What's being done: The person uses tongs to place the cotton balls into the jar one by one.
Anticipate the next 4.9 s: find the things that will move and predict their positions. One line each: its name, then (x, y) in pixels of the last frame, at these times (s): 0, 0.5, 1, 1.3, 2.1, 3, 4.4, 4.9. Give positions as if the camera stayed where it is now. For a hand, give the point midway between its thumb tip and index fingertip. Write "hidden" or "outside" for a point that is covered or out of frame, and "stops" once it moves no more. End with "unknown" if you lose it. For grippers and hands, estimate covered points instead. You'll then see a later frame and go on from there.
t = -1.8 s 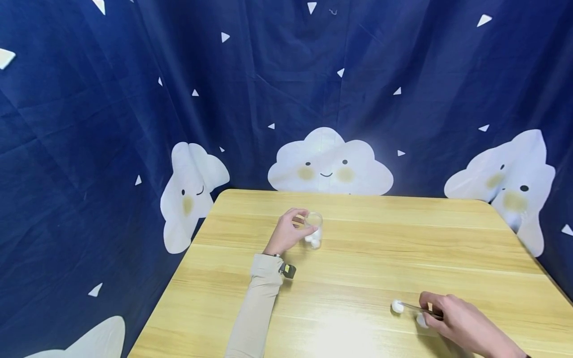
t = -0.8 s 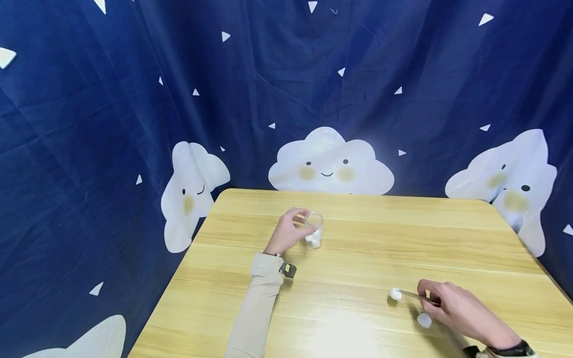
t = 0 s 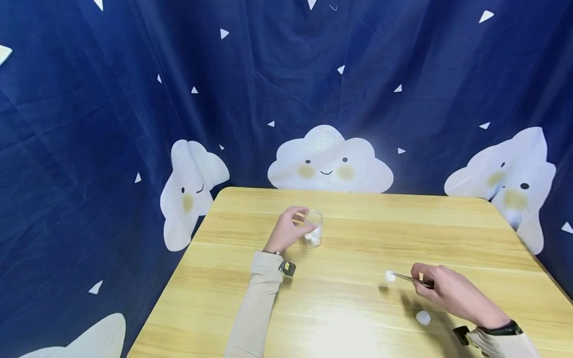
metal tweezers: (413, 279) (407, 271) (401, 262) (396, 257) (380, 237) (360, 217) (333, 212) (331, 214)
white cotton ball: (390, 276) (385, 267) (380, 259) (375, 255) (360, 236) (341, 218) (318, 213) (316, 214)
right hand: (414, 286) (409, 277) (402, 269) (397, 263) (383, 243) (363, 224) (337, 218) (334, 219)

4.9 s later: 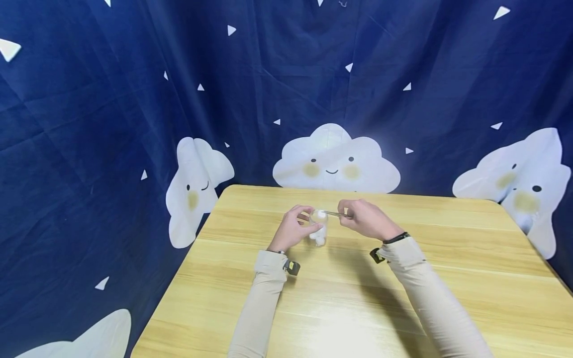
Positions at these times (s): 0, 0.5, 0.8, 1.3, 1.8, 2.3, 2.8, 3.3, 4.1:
metal tweezers: (337, 214) (336, 214) (336, 214) (337, 213) (346, 211) (369, 220) (391, 235) (408, 252) (437, 286)
right hand: (340, 219) (339, 219) (340, 219) (341, 218) (349, 216) (371, 226) (394, 242) (412, 258) (438, 293)

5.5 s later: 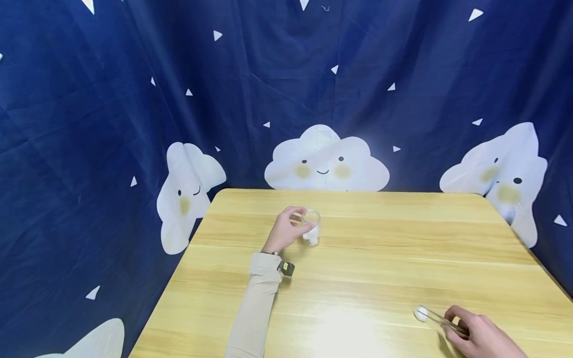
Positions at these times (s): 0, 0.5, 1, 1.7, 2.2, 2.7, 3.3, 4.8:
metal tweezers: (442, 320) (442, 322) (442, 322) (443, 323) (435, 294) (391, 237) (362, 214) (328, 210)
white cotton ball: (421, 313) (421, 315) (421, 315) (421, 315) (414, 286) (373, 234) (346, 213) (315, 210)
right hand: (445, 330) (446, 333) (445, 333) (446, 335) (440, 305) (400, 248) (369, 221) (332, 216)

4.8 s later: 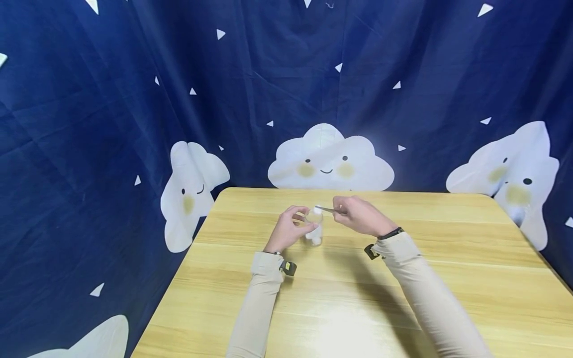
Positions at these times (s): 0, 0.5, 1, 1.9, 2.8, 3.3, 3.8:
metal tweezers: (330, 210) (326, 213) (330, 211) (351, 220) (349, 227) (349, 230) (350, 233)
white cotton ball: (318, 210) (314, 213) (312, 221) stops
right hand: (335, 216) (331, 219) (335, 218) (357, 229) (354, 237) (355, 241) (356, 244)

